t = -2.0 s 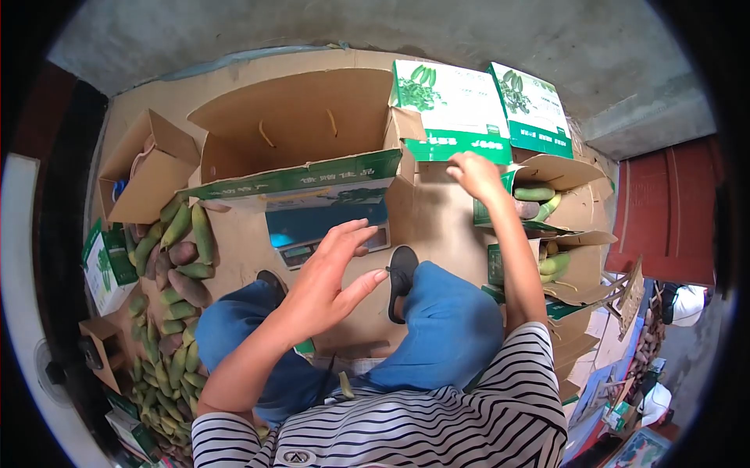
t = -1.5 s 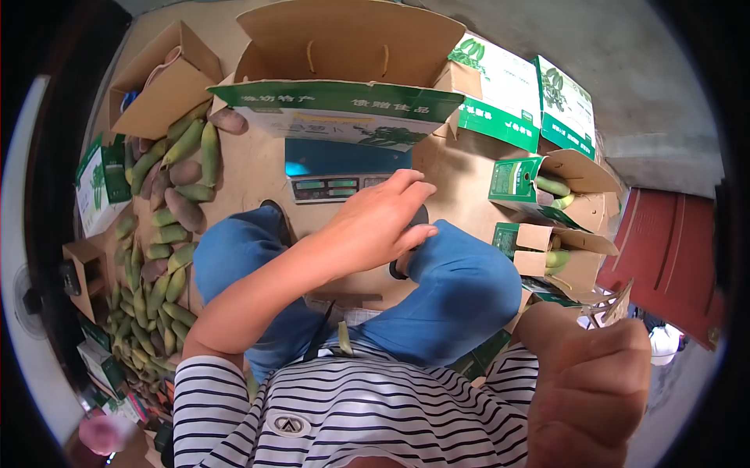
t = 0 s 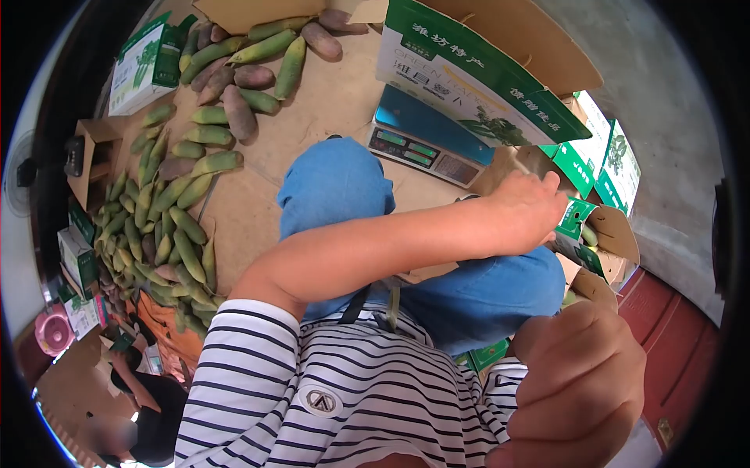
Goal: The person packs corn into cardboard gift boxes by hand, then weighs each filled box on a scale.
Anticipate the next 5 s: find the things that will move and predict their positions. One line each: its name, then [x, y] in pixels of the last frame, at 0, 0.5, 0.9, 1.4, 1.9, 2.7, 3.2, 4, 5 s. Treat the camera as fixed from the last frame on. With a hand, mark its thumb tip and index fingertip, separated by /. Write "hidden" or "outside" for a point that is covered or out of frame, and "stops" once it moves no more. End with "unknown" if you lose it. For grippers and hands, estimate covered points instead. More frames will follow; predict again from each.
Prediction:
open green and white gift box with yellow handles: [486, 70] [486, 70] [475, 75] [468, 84] [473, 73] [479, 74] [486, 70] [481, 90] [477, 85]
purple radish: [239, 113] [239, 113] [239, 113] [239, 113] [237, 109] [259, 120] outside hidden hidden
green radish: [217, 163] [217, 163] [217, 163] [217, 163] [217, 163] [217, 163] [217, 163] [217, 163] [251, 159]
left hand: [548, 237]/[545, 208] [511, 241]/[522, 221] [531, 238]/[536, 218] [270, 132]/[261, 122] [254, 126]/[234, 131] [268, 125]/[255, 134] [347, 38]/outside [287, 100]/[278, 87] [264, 166]/[257, 147]
right hand: [492, 467]/[518, 428] [532, 86]/[545, 61] [514, 83]/[512, 71] [518, 90]/[518, 83] [504, 96]/[503, 87] [519, 122]/[510, 101] [518, 124]/[504, 103] [524, 121]/[516, 106] [521, 122]/[507, 101]

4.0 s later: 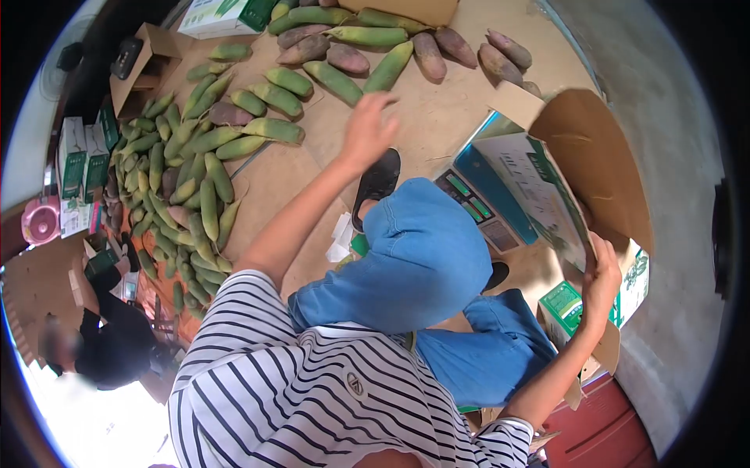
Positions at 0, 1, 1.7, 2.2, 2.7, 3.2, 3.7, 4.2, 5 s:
open green and white gift box with yellow handles: [562, 187] [555, 170] [585, 192] [559, 174] [549, 163] [550, 169] [550, 164] [549, 163] [571, 171]
green radish: [275, 130] [317, 146] [587, 180] hidden hidden hidden hidden hidden hidden
long green radish: [277, 99] [277, 99] [277, 99] [277, 99] [276, 95] [347, 154] stops
green radish: [240, 147] [240, 147] [240, 147] [240, 147] [240, 147] [240, 147] [238, 156] [329, 152] [329, 152]
green radish: [289, 81] [289, 81] [289, 81] [289, 81] [289, 81] [289, 81] [289, 81] [289, 81] [342, 121]
left hand: [395, 118]/[392, 99] [327, 158]/[327, 136] [576, 134]/[567, 98] [301, 112]/[292, 114] [300, 98]/[296, 106] [312, 162]/[302, 151] [258, 158]/[257, 150] [300, 117]/[292, 114] [331, 141]/[332, 141]

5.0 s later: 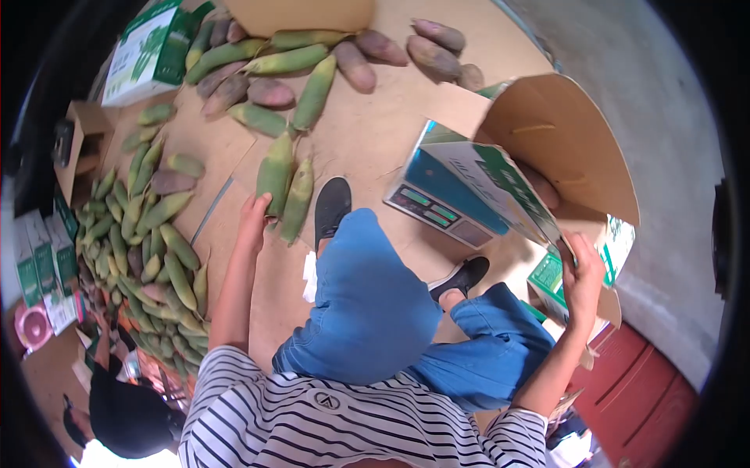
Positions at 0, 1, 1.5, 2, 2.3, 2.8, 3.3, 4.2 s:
open green and white gift box with yellow handles: [533, 170] [583, 223] [537, 199] [515, 185] [510, 185] [554, 190] [517, 189] [570, 270]
green radish: [275, 200] [275, 200] [275, 200] [279, 185] [275, 189] [588, 235] hidden hidden
green radish: [275, 172] [572, 224] hidden hidden hidden hidden hidden hidden
left hand: [270, 195]/[273, 192] [289, 185]/[285, 173] [291, 240]/[278, 229] [280, 209]/[260, 200] [281, 210]/[268, 209] [531, 274]/[555, 172] [308, 195]/[303, 184] unknown
right hand: [564, 248]/[566, 235] [561, 257]/[556, 251] [557, 259]/[558, 247] [562, 246]/[564, 233] [561, 247]/[561, 234] stops

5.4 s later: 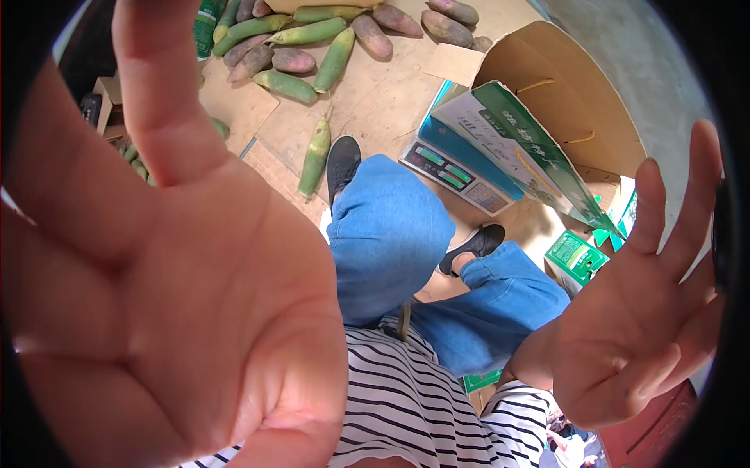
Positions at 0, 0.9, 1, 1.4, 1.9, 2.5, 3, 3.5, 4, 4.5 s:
open green and white gift box with yellow handles: [539, 131] [539, 131] [539, 131] [539, 131] [539, 131] [539, 131] [539, 131] [481, 122] [471, 113] [479, 111]
green radish: hidden hidden hidden hidden hidden hidden [255, 216] [276, 210] [319, 134] [365, 125]
green radish: hidden hidden hidden hidden hidden hidden [260, 180] [260, 180] [287, 122] [304, 135]
left hand: [110, 346]/[46, 129] [144, 314]/[95, 83] [144, 327]/[86, 102] [144, 299]/[100, 83] unknown

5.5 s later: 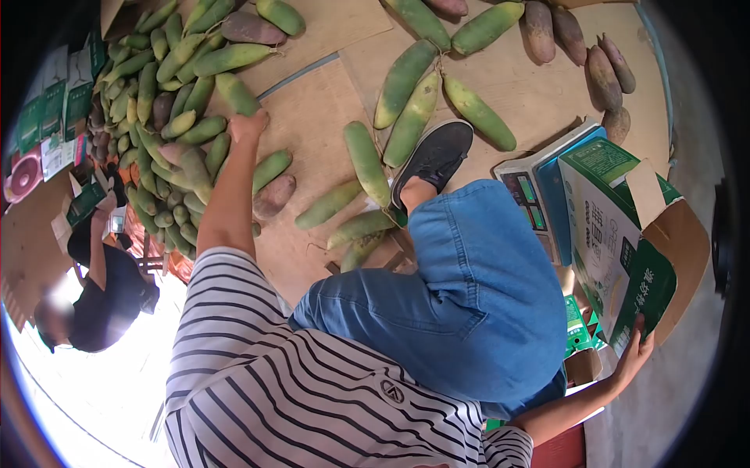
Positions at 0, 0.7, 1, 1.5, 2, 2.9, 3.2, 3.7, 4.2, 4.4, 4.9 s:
open green and white gift box with yellow handles: [630, 240] [629, 241] [628, 239] [629, 235] [628, 232] [625, 241] [641, 253] [638, 254] stops
long green radish: [411, 119] [411, 119] [411, 119] [411, 119] [411, 119] [411, 119] [411, 119] [411, 119] [411, 119] [427, 118] [540, 124]
green radish: [238, 96] [348, 68] [348, 68] [348, 68] [348, 68] [348, 68] [348, 68] [348, 68] hidden hidden hidden
green radish: [233, 57] [220, 60] [219, 69] [367, 101] [372, 82] [372, 82] [372, 82] [372, 82] [372, 82] [372, 82] hidden
short green radish: [280, 15] [280, 15] [280, 15] [280, 15] [285, 13] [343, 50] [512, 116] [577, 176] [613, 221] [622, 235] [622, 235]
left hand: [267, 111]/[245, 116] [253, 57]/[252, 47] [256, 61]/[257, 55] [364, 41]/[352, 32] [300, 8]/[262, 14] [353, 67]/[337, 54] [559, 240]/[589, 169] [589, 159]/[579, 123] [398, 167]/[377, 147] [413, 162]/[394, 139] [495, 193]/[487, 161]
right hand: [642, 320]/[641, 311] [643, 317]/[642, 310] [644, 314]/[643, 309] [645, 313]/[642, 308] [646, 309]/[644, 304] [636, 322]/[643, 313] [627, 339]/[636, 321] [624, 339]/[628, 333] [627, 336]/[632, 325] [625, 344]/[632, 333] [622, 348]/[624, 342]

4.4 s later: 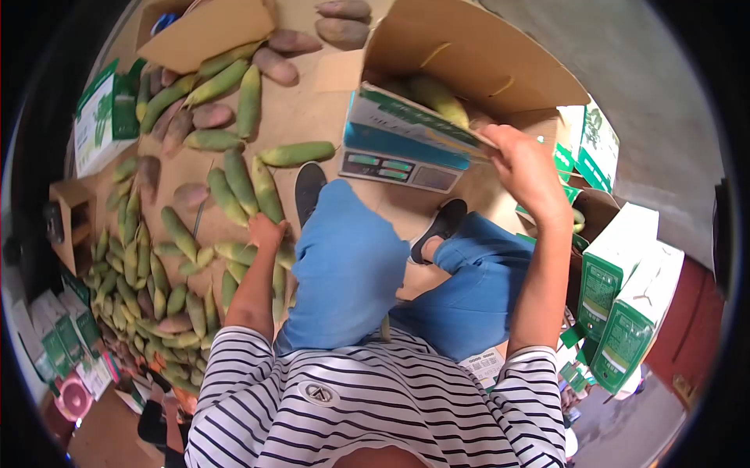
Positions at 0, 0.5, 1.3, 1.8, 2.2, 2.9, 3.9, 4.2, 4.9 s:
long green radish: [267, 190] [251, 144] hidden hidden hidden hidden hidden hidden hidden
green and white gift box: [615, 269] [615, 269] [615, 269] [615, 269] [610, 256] [627, 280] [576, 133] stops
green and white gift box: [639, 316] [639, 316] [639, 316] [639, 316] [629, 322] [678, 258] [588, 76] stops
left hand: [282, 221]/[261, 219] [243, 206]/[242, 195] [577, 252]/[604, 213] [539, 241]/[560, 218] [520, 230]/[541, 209] [516, 231]/[533, 209] [517, 235]/[541, 209] [506, 244]/[518, 222] [329, 185]/[316, 173]
right hand: [495, 152]/[485, 136] [504, 157]/[500, 151] [491, 165]/[486, 160] [622, 402]/[621, 403] [601, 358]/[598, 351] [656, 349]/[658, 339] [594, 182]/[584, 172] [596, 228]/[591, 204] [493, 157]/[506, 132]

